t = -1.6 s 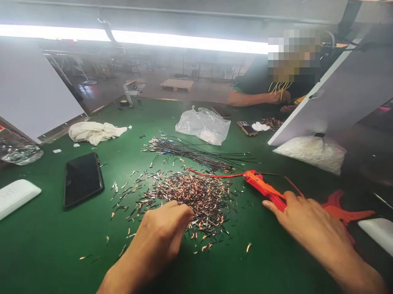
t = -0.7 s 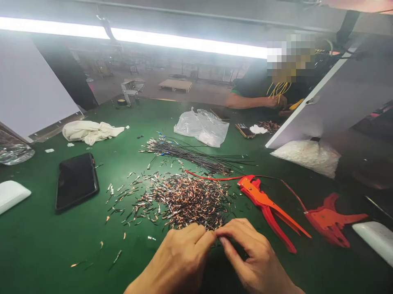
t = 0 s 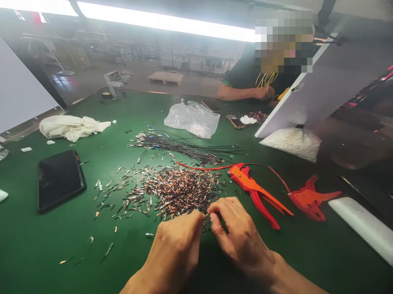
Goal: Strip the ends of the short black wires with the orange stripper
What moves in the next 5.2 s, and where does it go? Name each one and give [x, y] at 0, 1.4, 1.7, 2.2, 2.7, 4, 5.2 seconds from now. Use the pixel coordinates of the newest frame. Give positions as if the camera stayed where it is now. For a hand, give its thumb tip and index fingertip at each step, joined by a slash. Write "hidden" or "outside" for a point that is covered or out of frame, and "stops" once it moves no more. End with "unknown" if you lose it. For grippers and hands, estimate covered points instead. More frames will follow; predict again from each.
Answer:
orange wire stripper: [254, 187] [261, 180] [237, 186] [238, 215] [234, 217] [239, 219] [247, 201]
short black wire: [206, 216] hidden [194, 186] [189, 192] [190, 199] [197, 200] hidden
left hand: [196, 223]/[203, 234] [198, 196]/[202, 197] [186, 195]/[192, 190] [182, 200]/[189, 196] [185, 207]/[189, 210] [190, 208]/[195, 207] [224, 246]/[236, 256]
right hand: [216, 214]/[210, 221] [267, 199]/[265, 201] [251, 230]/[230, 213] [248, 242]/[227, 234] [248, 246]/[222, 243] [255, 266]/[232, 263] [237, 250]/[227, 218]

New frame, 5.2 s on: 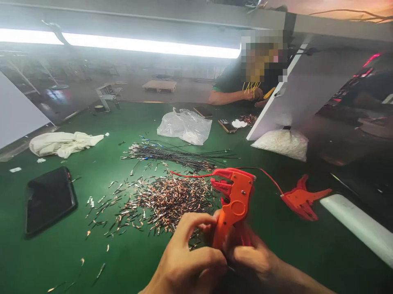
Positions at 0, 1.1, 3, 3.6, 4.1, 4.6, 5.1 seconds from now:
orange wire stripper: [236, 210] [235, 212] [258, 197] [227, 217] [232, 229] [229, 220] [236, 205]
left hand: [216, 259]/[226, 268] outside outside outside outside [215, 271]/[209, 293] [206, 220]/[204, 230]
right hand: [230, 261]/[218, 229] [222, 256]/[210, 236] [250, 215]/[242, 233] [217, 256]/[204, 242] [237, 261]/[213, 258] [229, 248]/[214, 261] [233, 232]/[222, 210]

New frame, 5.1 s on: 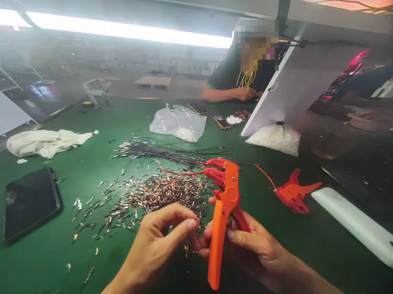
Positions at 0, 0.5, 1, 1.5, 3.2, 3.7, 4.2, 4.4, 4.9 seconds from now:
orange wire stripper: [228, 203] [221, 223] [222, 230] [219, 236] hidden [214, 224] [216, 226] [220, 224] [221, 229]
short black wire: [200, 224] [171, 201] [177, 213] [180, 217] [177, 213] [174, 208] [167, 205] [173, 211] [177, 212]
left hand: [198, 219]/[196, 230] [160, 206]/[168, 208] [162, 217]/[174, 223] [168, 218]/[174, 238] [166, 216]/[167, 229] [165, 214]/[170, 222] [162, 208]/[166, 215] [167, 211]/[172, 221] [172, 215]/[176, 224]
right hand: [225, 230]/[214, 208] [231, 284]/[203, 244] outside/[204, 259] outside/[209, 284] unknown

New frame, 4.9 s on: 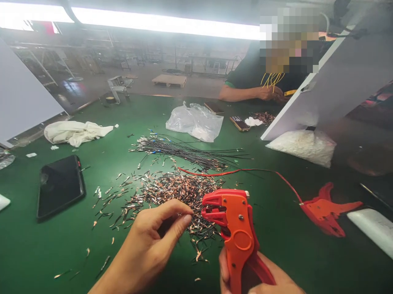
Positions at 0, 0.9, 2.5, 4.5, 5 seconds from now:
orange wire stripper: [241, 239] [239, 243] [235, 255] [237, 257] [241, 258]
short black wire: [195, 214] [189, 219] [188, 228] [192, 229] [192, 234]
left hand: [190, 216]/[193, 226] [180, 213]/[181, 229] [177, 222]/[178, 243] [189, 230]/[192, 245] [187, 233]/[187, 250]
right hand: outside/[227, 280] outside outside outside outside

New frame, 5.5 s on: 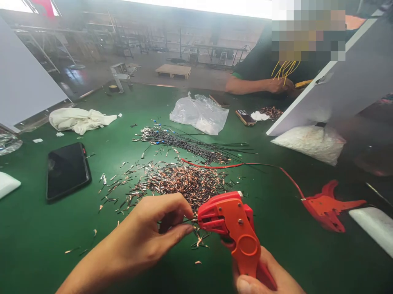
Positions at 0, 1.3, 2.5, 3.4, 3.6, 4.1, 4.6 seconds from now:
orange wire stripper: [246, 243] hidden [255, 194] [242, 232] [241, 231] [240, 242] [240, 245]
short black wire: [190, 220] [196, 229] [191, 201] [196, 213] [198, 211] [198, 216] [194, 224]
left hand: [186, 224]/[188, 230] [189, 228]/[192, 243] [183, 201]/[189, 207] [188, 211]/[192, 225] [188, 211]/[192, 223] [190, 218]/[192, 235] [185, 224]/[183, 245]

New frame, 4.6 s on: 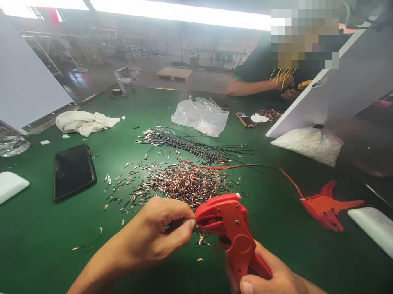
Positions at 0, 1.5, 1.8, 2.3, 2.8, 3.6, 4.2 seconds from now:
orange wire stripper: [241, 242] [243, 236] [242, 231] [241, 236] [241, 240] [246, 236] [246, 226]
short black wire: [197, 220] [200, 219] [203, 219] [197, 209] [198, 217] [199, 214] [200, 208]
left hand: [188, 221]/[187, 240] [191, 220]/[197, 232] [194, 220]/[197, 228] [189, 210]/[190, 226] [192, 218]/[194, 233] [192, 216]/[195, 228] [190, 210]/[191, 224]
right hand: outside [245, 284]/[245, 293] [242, 274]/[242, 283] [248, 292]/[236, 288] [247, 293]/[240, 292] [240, 272]/[243, 270] [259, 254]/[241, 270]

